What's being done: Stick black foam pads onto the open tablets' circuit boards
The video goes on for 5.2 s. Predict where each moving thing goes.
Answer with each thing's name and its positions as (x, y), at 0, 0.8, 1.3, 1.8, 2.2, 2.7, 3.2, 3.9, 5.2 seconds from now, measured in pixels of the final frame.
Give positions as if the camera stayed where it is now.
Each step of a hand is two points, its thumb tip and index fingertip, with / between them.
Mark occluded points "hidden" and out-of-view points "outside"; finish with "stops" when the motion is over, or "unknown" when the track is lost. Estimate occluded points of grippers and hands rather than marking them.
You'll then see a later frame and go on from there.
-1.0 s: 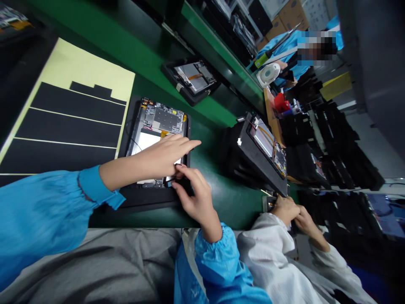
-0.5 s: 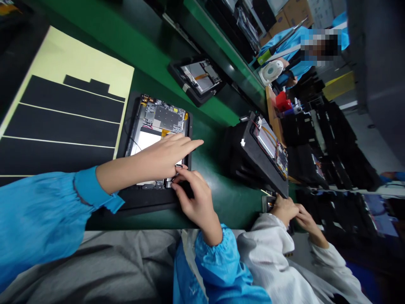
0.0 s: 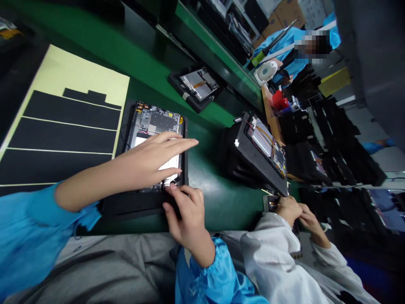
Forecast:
left hand: (178, 163)/(193, 142) (164, 190)/(175, 173) (167, 186)/(180, 169) (168, 190)/(182, 173) (168, 190)/(182, 172) (166, 189)/(182, 170) (167, 184)/(184, 167) (148, 195)/(169, 175) (181, 172)/(197, 174)
right hand: (170, 203)/(172, 183) (182, 193)/(186, 167) (182, 185)/(181, 165) (186, 183)/(186, 159) (184, 171)/(182, 150) (186, 167)/(187, 143) (185, 165)/(188, 145) (186, 195)/(177, 180) (189, 202)/(174, 183)

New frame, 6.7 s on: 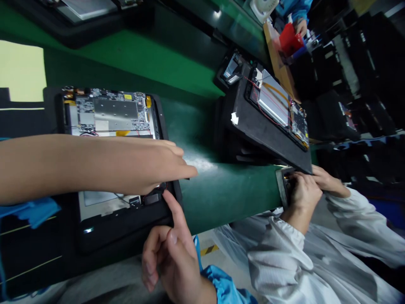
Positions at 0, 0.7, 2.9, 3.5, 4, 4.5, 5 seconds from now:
right hand: (171, 227)/(161, 191) (173, 223)/(164, 191) (157, 196)/(162, 192) (164, 191)/(169, 183) (151, 207)/(157, 189) (136, 211)/(149, 204) unknown

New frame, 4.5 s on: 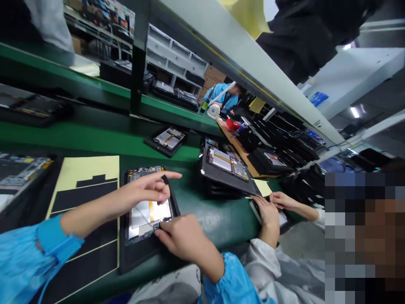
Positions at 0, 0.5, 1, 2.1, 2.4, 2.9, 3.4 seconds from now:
left hand: (170, 197)/(180, 178) (178, 222)/(173, 224) (162, 196)/(162, 202) (161, 206)/(170, 213) (163, 196)/(162, 209) (161, 187)/(162, 198) (161, 185)/(165, 197)
right hand: (159, 228)/(163, 228) (172, 205)/(170, 210) (180, 210)/(181, 192) (166, 234)/(174, 201) (166, 235)/(176, 200) (175, 207)/(173, 197) (165, 196)/(166, 196)

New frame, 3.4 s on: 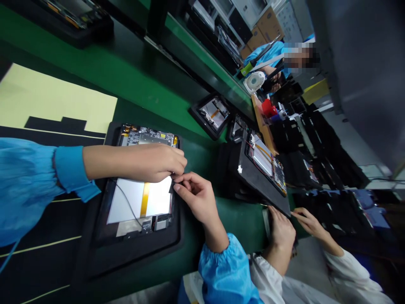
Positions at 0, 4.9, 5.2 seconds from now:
open tablet with exposed circuit board and orange ribbon cable: (143, 179) (150, 144) (135, 135)
black foam tray: (139, 194) (163, 165) (146, 160)
black tray holding an open tablet: (213, 114) hidden (266, 122)
right hand: (172, 185)/(173, 184) (175, 173)/(191, 154) (174, 170)/(188, 154)

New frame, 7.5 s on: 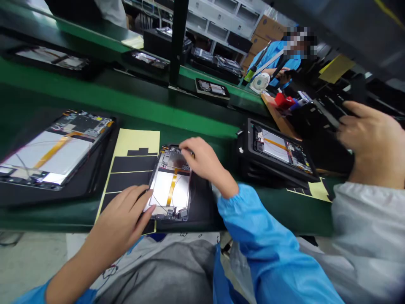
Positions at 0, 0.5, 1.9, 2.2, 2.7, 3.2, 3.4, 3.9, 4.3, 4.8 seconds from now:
open tablet with exposed circuit board and orange ribbon cable: (171, 182) (183, 181) (185, 178) stops
small black speaker module with red wire: hidden (195, 209) (220, 191) (234, 196) (225, 205) (201, 209) (200, 209) (202, 210) (201, 210) (200, 207)
left hand: (150, 205)/(152, 190) (169, 217)/(172, 201) (189, 216)/(196, 210) (188, 216)/(196, 210) (188, 217)/(196, 211) (186, 219)/(196, 211) (186, 218)/(196, 210) (187, 217)/(196, 210) stops
right hand: (184, 156)/(179, 155) (198, 208)/(196, 209) (220, 192)/(216, 191) (229, 196)/(236, 195) (222, 206)/(225, 214) (207, 208)/(203, 201) (202, 211)/(195, 205) (202, 210)/(203, 210) (199, 213)/(201, 212) (198, 211)/(202, 202)

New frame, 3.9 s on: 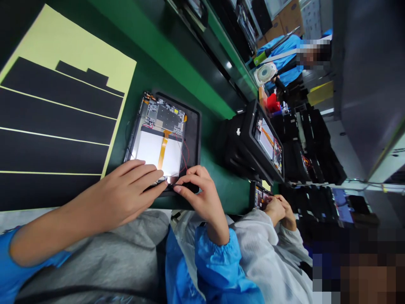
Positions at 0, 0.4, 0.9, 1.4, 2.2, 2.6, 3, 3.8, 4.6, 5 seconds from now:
open tablet with exposed circuit board and orange ribbon cable: (159, 139) (159, 139) (158, 138) (158, 145) (179, 143) (180, 148) (179, 152) stops
black foam tray: (167, 144) (167, 144) (167, 144) (167, 144) (177, 152) (173, 149) (171, 153) stops
yellow backing sheet with black foam pads: (58, 117) (58, 117) (58, 117) (58, 117) (58, 117) (72, 135) (58, 129) stops
small black speaker module with red wire: (172, 185) (171, 184) (171, 181) (170, 183) (197, 177) (197, 177) hidden hidden hidden hidden
left hand: (152, 191)/(167, 184) (154, 191)/(166, 185) (156, 189)/(165, 186) (140, 176)/(137, 146) (174, 171)/(162, 169) (105, 119)/(111, 118) (103, 105)/(89, 80) (102, 105)/(91, 80) (100, 103)/(88, 77) (96, 84)/(92, 67)
right hand: (173, 186)/(174, 186) (168, 188)/(171, 187) (167, 185)/(175, 176) (170, 186)/(185, 157) (207, 160)/(198, 157) (214, 171)/(207, 159) (109, 80)/(96, 73) (109, 81)/(99, 79) (110, 72)/(110, 75) (132, 42)/(135, 52)

